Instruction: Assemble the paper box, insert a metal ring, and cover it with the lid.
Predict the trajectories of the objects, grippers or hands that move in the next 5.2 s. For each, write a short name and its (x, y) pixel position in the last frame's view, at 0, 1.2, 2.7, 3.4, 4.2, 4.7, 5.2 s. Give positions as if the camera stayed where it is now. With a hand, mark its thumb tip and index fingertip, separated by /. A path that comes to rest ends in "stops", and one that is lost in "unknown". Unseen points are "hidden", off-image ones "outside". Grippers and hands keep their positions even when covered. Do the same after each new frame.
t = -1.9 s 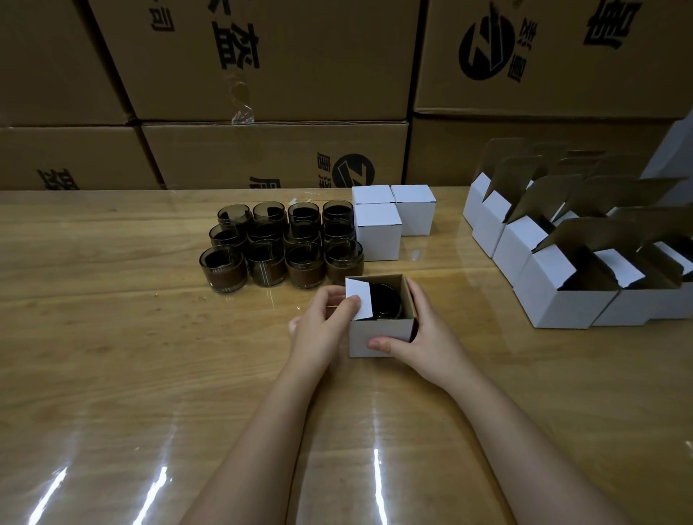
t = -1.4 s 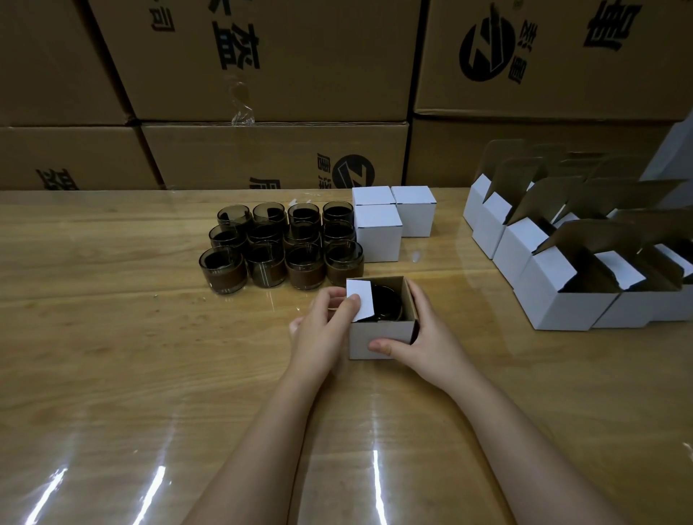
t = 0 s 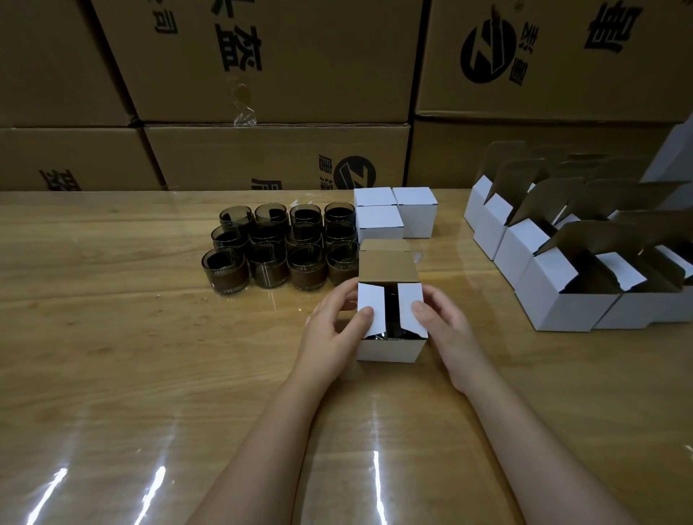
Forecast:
left hand: (370, 308)/(372, 278) (361, 305)/(362, 275) (383, 331)/(377, 284) (374, 308)/(364, 277) (379, 311)/(366, 279) (381, 317)/(366, 282) (370, 308)/(367, 284)
right hand: (409, 304)/(399, 287) (404, 294)/(411, 274) (394, 328)/(394, 278) (394, 311)/(393, 290) (400, 313)/(395, 292) (397, 319)/(398, 305) (395, 323)/(395, 306)

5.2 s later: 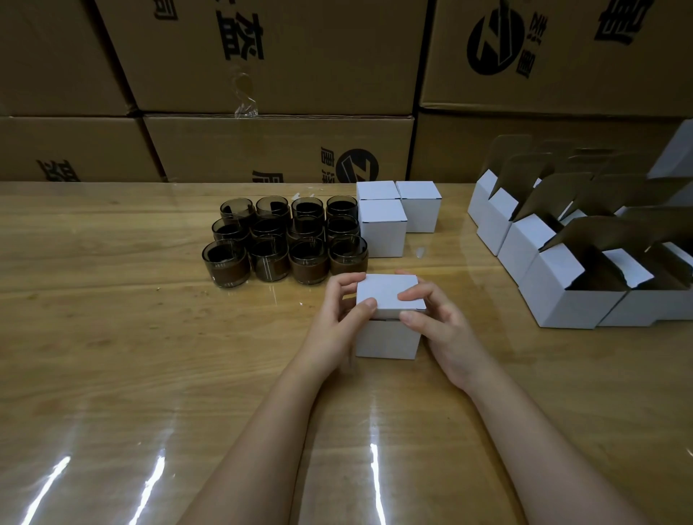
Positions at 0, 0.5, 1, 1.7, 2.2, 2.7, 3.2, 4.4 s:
small white paper box: (389, 316) (388, 316) (388, 316) (388, 316) (388, 316) (388, 316) (391, 312) (416, 283)
left hand: (373, 303)/(370, 278) (371, 304)/(368, 279) (375, 309)/(370, 278) (369, 308)/(378, 284) (369, 307)/(385, 291) (381, 304)/(388, 287) (403, 341)/(360, 261) (382, 334)/(397, 305)
right hand: (399, 318)/(399, 302) (395, 320)/(399, 304) (402, 306)/(395, 311) (404, 307)/(390, 287) (404, 307)/(393, 298) (405, 302)/(391, 294) (412, 296)/(414, 310) (417, 298)/(413, 273)

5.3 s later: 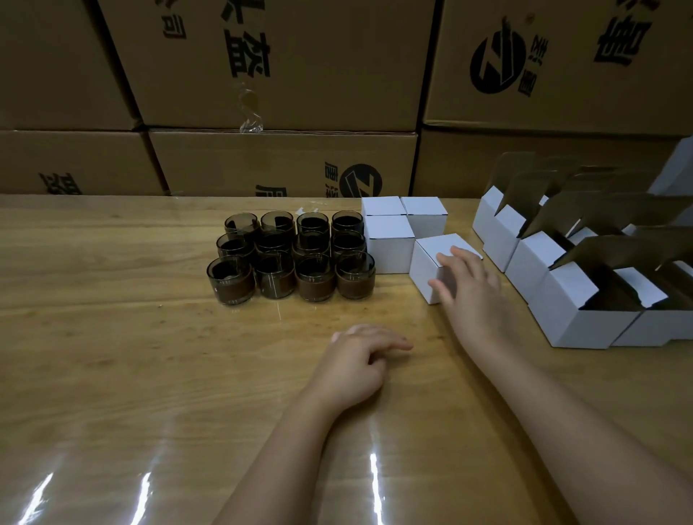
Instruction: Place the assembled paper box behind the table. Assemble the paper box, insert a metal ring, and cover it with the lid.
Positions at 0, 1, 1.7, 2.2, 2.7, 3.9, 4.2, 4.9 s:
small white paper box: (442, 267) (434, 246) stops
left hand: (375, 358)/(412, 341) (391, 351)/(412, 342) (394, 351)/(411, 345) (392, 349)/(411, 347) (391, 347)/(408, 349) (376, 342)/(395, 342) stops
right hand: (434, 279)/(443, 255) (427, 259)/(430, 232) (421, 256)/(427, 230) (421, 254)/(427, 228) (439, 267)/(462, 227) (518, 316)/(513, 310) (543, 313)/(548, 293) (588, 312)/(616, 294)

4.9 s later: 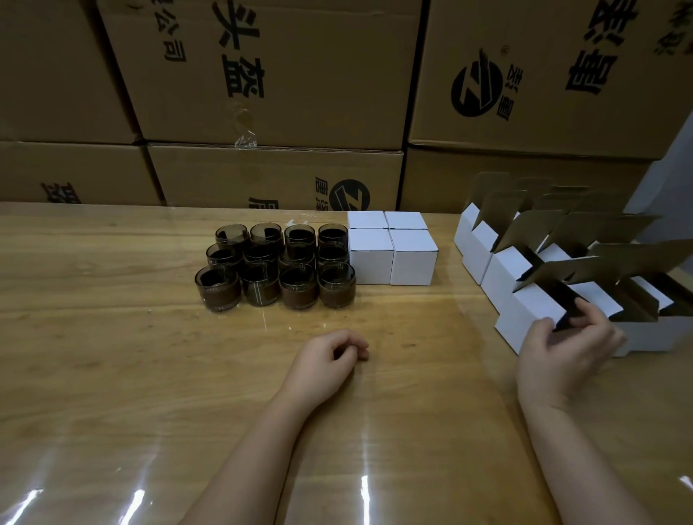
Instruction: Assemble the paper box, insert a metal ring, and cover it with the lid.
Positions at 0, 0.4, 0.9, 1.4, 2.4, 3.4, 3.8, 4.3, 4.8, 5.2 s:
small white paper box: (547, 317) (525, 322) (387, 327) (382, 315) (364, 330) stops
left hand: (355, 347)/(371, 347) (356, 348)/(372, 347) (377, 349)/(362, 307) (374, 358)/(336, 288) (360, 326)/(339, 292) (323, 307)/(338, 324) (315, 316)/(321, 292) (342, 316)/(334, 307) (339, 316)/(334, 299) (337, 316)/(338, 309)
right hand: (548, 322)/(574, 306) (528, 316)/(530, 305) (394, 336)/(397, 305) (378, 366)/(375, 316) (391, 373)/(387, 319) stops

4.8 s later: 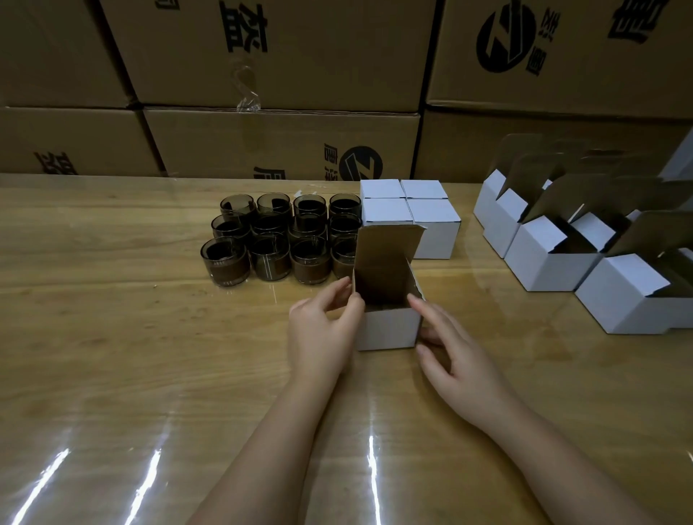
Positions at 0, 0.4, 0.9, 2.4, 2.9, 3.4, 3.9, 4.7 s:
left hand: (356, 291)/(350, 273) (355, 291)/(355, 283) (355, 293)/(354, 284) (355, 295)/(355, 287) (355, 293)/(351, 280) (353, 292)/(351, 277) (353, 303)/(358, 252) (370, 293)/(361, 259)
right hand: (414, 347)/(409, 294) (413, 347)/(408, 294) (405, 345)/(419, 285) (423, 342)/(418, 293) (426, 343)/(431, 288) (424, 343)/(413, 302) (442, 339)/(420, 322) (444, 337)/(428, 342)

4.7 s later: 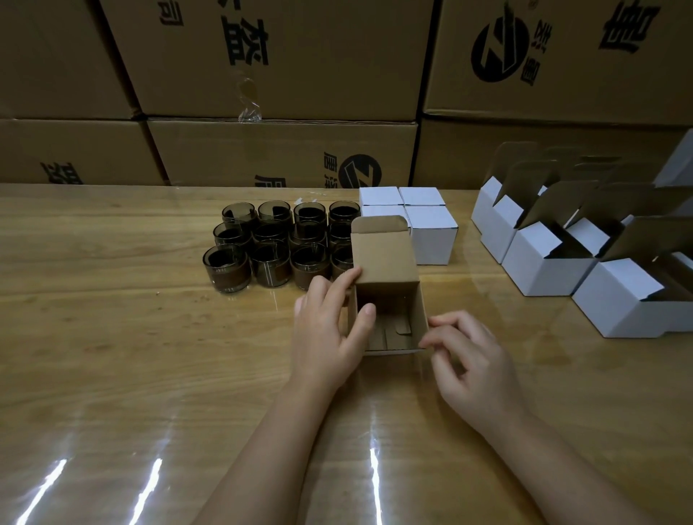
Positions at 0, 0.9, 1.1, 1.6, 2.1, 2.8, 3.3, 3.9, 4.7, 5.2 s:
small white paper box: (389, 314) (391, 323) (393, 324) (395, 327) (396, 333) (387, 323) (388, 324) (388, 324) (389, 328) (386, 329)
dark glass cup with brown band: (342, 260) (342, 260) (342, 260) (342, 260) (342, 260) (342, 260) (342, 260) (370, 256) (419, 282) (396, 301)
left hand: (368, 298)/(359, 265) (366, 301)/(371, 286) (367, 302)/(375, 284) (371, 309)/(383, 287) (404, 335)/(373, 267) (400, 341)/(358, 266) (333, 265)/(340, 253) (349, 261)/(359, 253) (390, 294)/(394, 283) (386, 316)/(392, 304)
right hand: (442, 341)/(426, 346) (436, 343)/(426, 352) (437, 347)/(419, 317) (414, 366)/(425, 287) (395, 367)/(425, 283) (402, 354)/(416, 290) (402, 354)/(423, 285) stops

